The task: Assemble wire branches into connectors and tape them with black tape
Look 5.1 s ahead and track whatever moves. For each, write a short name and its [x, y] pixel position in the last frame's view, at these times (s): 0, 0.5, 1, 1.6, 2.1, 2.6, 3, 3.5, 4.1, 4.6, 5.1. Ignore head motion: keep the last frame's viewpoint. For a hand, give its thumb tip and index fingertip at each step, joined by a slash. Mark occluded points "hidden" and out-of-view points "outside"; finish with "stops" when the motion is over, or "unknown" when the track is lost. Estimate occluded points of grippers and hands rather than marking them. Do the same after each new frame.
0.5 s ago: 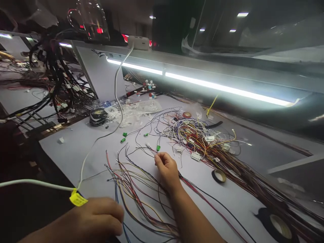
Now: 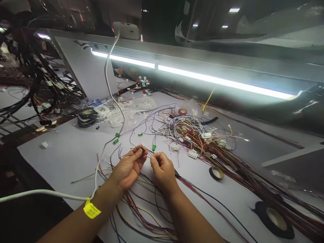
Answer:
small black connector: [143, 150] [145, 152] [147, 153] [148, 155] [148, 157] [149, 157] [149, 156] [149, 157] [147, 156] [149, 156] [146, 153]
left hand: [141, 151]/[140, 147] [143, 154]/[143, 148] [146, 155]/[145, 150] [147, 156]/[147, 152] stops

